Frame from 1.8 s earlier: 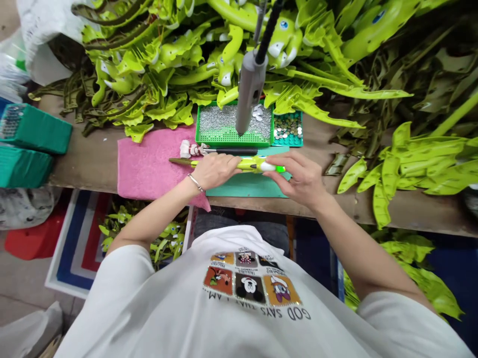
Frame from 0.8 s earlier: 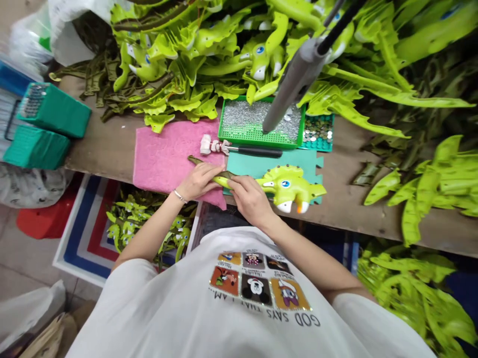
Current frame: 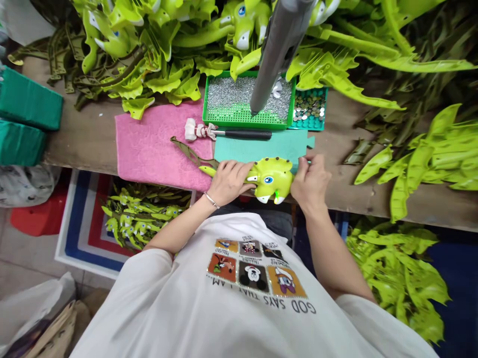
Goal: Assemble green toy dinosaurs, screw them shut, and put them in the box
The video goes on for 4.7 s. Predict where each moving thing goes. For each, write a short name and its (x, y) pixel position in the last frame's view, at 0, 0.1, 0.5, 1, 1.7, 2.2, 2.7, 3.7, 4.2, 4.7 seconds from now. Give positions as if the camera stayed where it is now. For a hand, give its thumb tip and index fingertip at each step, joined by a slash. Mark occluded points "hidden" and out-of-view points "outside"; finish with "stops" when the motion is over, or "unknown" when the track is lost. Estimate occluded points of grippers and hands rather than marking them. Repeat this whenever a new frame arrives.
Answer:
green dinosaur head shell half: (266, 179) (266, 179) (268, 180) (267, 176) (263, 167) (259, 168) (258, 171) (271, 168) (273, 165) (266, 166)
long olive plastic lattice strip: (200, 161) (200, 161) (194, 159) (192, 157) (196, 160) (195, 161) (196, 161) (212, 172) (214, 174) (197, 164)
left hand: (256, 185)/(252, 164) (257, 185)/(252, 164) (252, 185)/(252, 164) (254, 182)/(251, 158) (239, 168)/(239, 157) (243, 161)/(242, 164) (234, 167)/(241, 165) (225, 163)/(224, 168) (223, 159)/(220, 160) (206, 159)/(219, 165)
right hand: (300, 158)/(299, 160) (300, 158)/(299, 161) (305, 158)/(302, 162) (305, 152)/(303, 158) (253, 146)/(260, 147) (255, 146)/(266, 159) (253, 142)/(263, 155) (217, 182)/(216, 176) (219, 178)/(220, 174) (219, 175)/(216, 173)

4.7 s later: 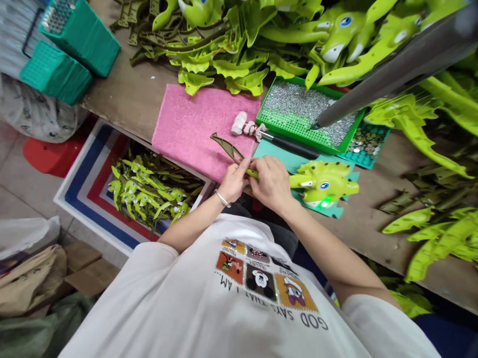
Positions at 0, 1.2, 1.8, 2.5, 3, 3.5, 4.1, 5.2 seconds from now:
green dinosaur head shell half: (319, 184) (310, 173) (401, 182) (408, 212) (408, 212) (408, 212) (394, 211) (319, 178)
green dinosaur head shell half: hidden (291, 178) (312, 178) (315, 174) (314, 173) (315, 173) (307, 177) hidden
long olive plastic lattice strip: (238, 156) (246, 158) (253, 163) (253, 160) (250, 161) (247, 162) (246, 158) (237, 150)
left hand: (252, 155)/(258, 165) (255, 147)/(247, 158) (240, 156)/(224, 152) (301, 193)/(305, 179) (302, 194)/(305, 182) (294, 189)/(303, 188) (284, 185)/(296, 185) (278, 177)/(278, 161)
right hand: (254, 174)/(252, 171) (298, 184)/(295, 166) (378, 184)/(412, 166) (311, 191)/(314, 180) (308, 189)/(304, 188) (315, 202)/(324, 184) (414, 202)/(407, 195) (323, 153)/(315, 149)

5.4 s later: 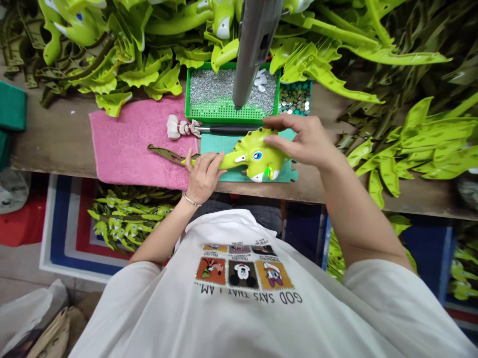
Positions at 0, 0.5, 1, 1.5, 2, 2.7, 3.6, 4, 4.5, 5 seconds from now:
green dinosaur head shell half: (254, 157) (255, 157) (254, 157) (254, 158) (257, 149) (249, 151) (250, 166) (253, 165) (251, 163) (242, 155)
long olive plastic lattice strip: (178, 158) (181, 155) (180, 154) (182, 156) (178, 152) (182, 145) (193, 161) (181, 153) (183, 153) (172, 146)
left hand: (225, 169)/(222, 155) (226, 169)/(223, 156) (228, 170)/(223, 156) (235, 167)/(232, 158) (235, 162)/(236, 145) (199, 155)/(197, 137) (188, 169)/(193, 157) (239, 174)/(239, 151) (242, 170)/(236, 148) (236, 167)/(229, 128)
right hand: (265, 141)/(259, 127) (286, 159)/(277, 151) (285, 160)/(275, 152) (282, 159)/(280, 147) (290, 144)/(288, 141) (252, 157)/(248, 147) (212, 178)/(202, 172) (282, 141)/(279, 145) (281, 140)/(276, 144) (289, 133)/(282, 136)

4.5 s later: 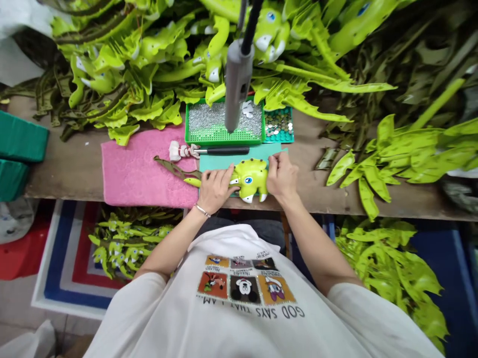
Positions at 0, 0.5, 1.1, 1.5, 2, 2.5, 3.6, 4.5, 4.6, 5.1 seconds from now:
green dinosaur head shell half: (247, 179) (235, 173) (238, 174) (238, 173) (240, 173) (230, 174) (227, 180) (187, 169) (183, 170) (186, 172)
long olive plastic lattice strip: (184, 173) (175, 168) (176, 169) (175, 170) (174, 169) (169, 174) (166, 176) (128, 146) (128, 146) (135, 147)
long olive plastic lattice strip: hidden hidden hidden (372, 109) (437, 134) (386, 177) (308, 154) (268, 162) (263, 165) (261, 174)
short olive plastic cover: hidden hidden hidden hidden hidden hidden hidden (345, 146) (339, 144) (303, 153)
left hand: (240, 186)/(233, 166) (233, 183)/(225, 150) (241, 190)/(246, 159) (243, 192)/(246, 159) (243, 194)/(246, 159) (232, 193)/(238, 159) (232, 195)/(237, 168) (201, 180)/(197, 169) (197, 181)/(193, 171) (203, 184)/(195, 173)
right hand: (272, 157)/(269, 161) (278, 151)/(272, 154) (358, 132)/(355, 128) (365, 114)/(380, 104) (435, 152)/(447, 142) (400, 164)/(457, 115) (261, 171)/(255, 173) (319, 163)/(324, 151) (321, 164)/(324, 149) (294, 164)/(301, 145)

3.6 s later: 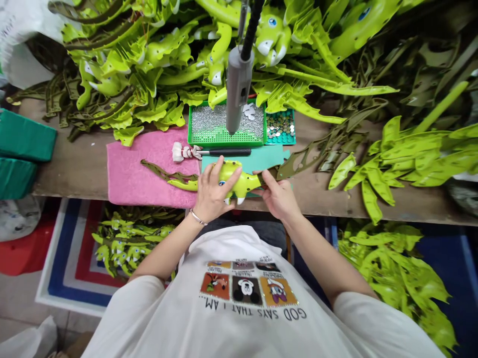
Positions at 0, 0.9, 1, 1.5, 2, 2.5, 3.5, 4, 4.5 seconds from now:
green dinosaur head shell half: (229, 181) (189, 170) (186, 170) (189, 172) (195, 172) (188, 176) stops
long olive plastic lattice strip: (170, 176) (134, 146) (134, 146) (140, 147) (128, 139) (124, 139) (149, 155) (146, 158) (146, 158)
long olive plastic lattice strip: (310, 156) (270, 163) (265, 166) (263, 175) (270, 177) (259, 184) (275, 168) (275, 171) (279, 168)
short olive plastic cover: hidden (348, 149) (342, 146) (305, 155) (231, 183) (225, 189) (229, 180) hidden hidden
small curved green shell piece: hidden hidden hidden (350, 183) (325, 176) (325, 176) (317, 174) (263, 183) (268, 181)
left hand: (233, 196)/(239, 169) (204, 180)/(199, 170) (199, 181)/(195, 171) (205, 184)/(198, 173) (218, 186)/(214, 173) (217, 189)/(207, 176) (234, 186)/(241, 171) (244, 194)/(239, 181) (250, 201)/(244, 177)
right hand: (262, 173)/(256, 174) (322, 165)/(327, 154) (324, 166)/(327, 152) (295, 166)/(303, 147) (230, 189)/(226, 180) (226, 196)/(222, 186) (308, 181)/(310, 170) (257, 195)/(264, 177) (259, 192)/(266, 176)

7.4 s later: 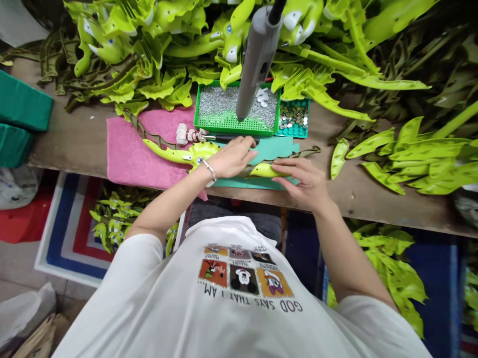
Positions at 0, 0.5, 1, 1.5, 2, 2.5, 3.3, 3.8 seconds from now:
green dinosaur head shell half: (198, 156) (197, 158) (197, 158) (196, 157) (198, 159) (192, 140) (191, 145) (197, 159)
long olive plastic lattice strip: (272, 164) (271, 166) (271, 166) (275, 162) (274, 164) (265, 154) (260, 159) (265, 165)
short olive plastic cover: hidden hidden hidden hidden hidden hidden (225, 157) (223, 169)
small curved green shell piece: (269, 171) (264, 175) (262, 176) (266, 171) (265, 173) (270, 159) (282, 158) (273, 170)
left hand: (258, 156)/(255, 157) (262, 164)/(247, 176) (262, 176)/(248, 181) (256, 181)/(248, 175) (238, 178)/(246, 165) (248, 158)/(260, 138) (277, 159)/(274, 157) (256, 172)/(267, 159)
right hand: (273, 179)/(269, 170) (267, 178)/(262, 173) (264, 180)/(259, 177) (291, 162)/(289, 168) (290, 164)/(298, 165) (253, 161)/(247, 155) (285, 162)/(285, 155) (282, 171)/(278, 163)

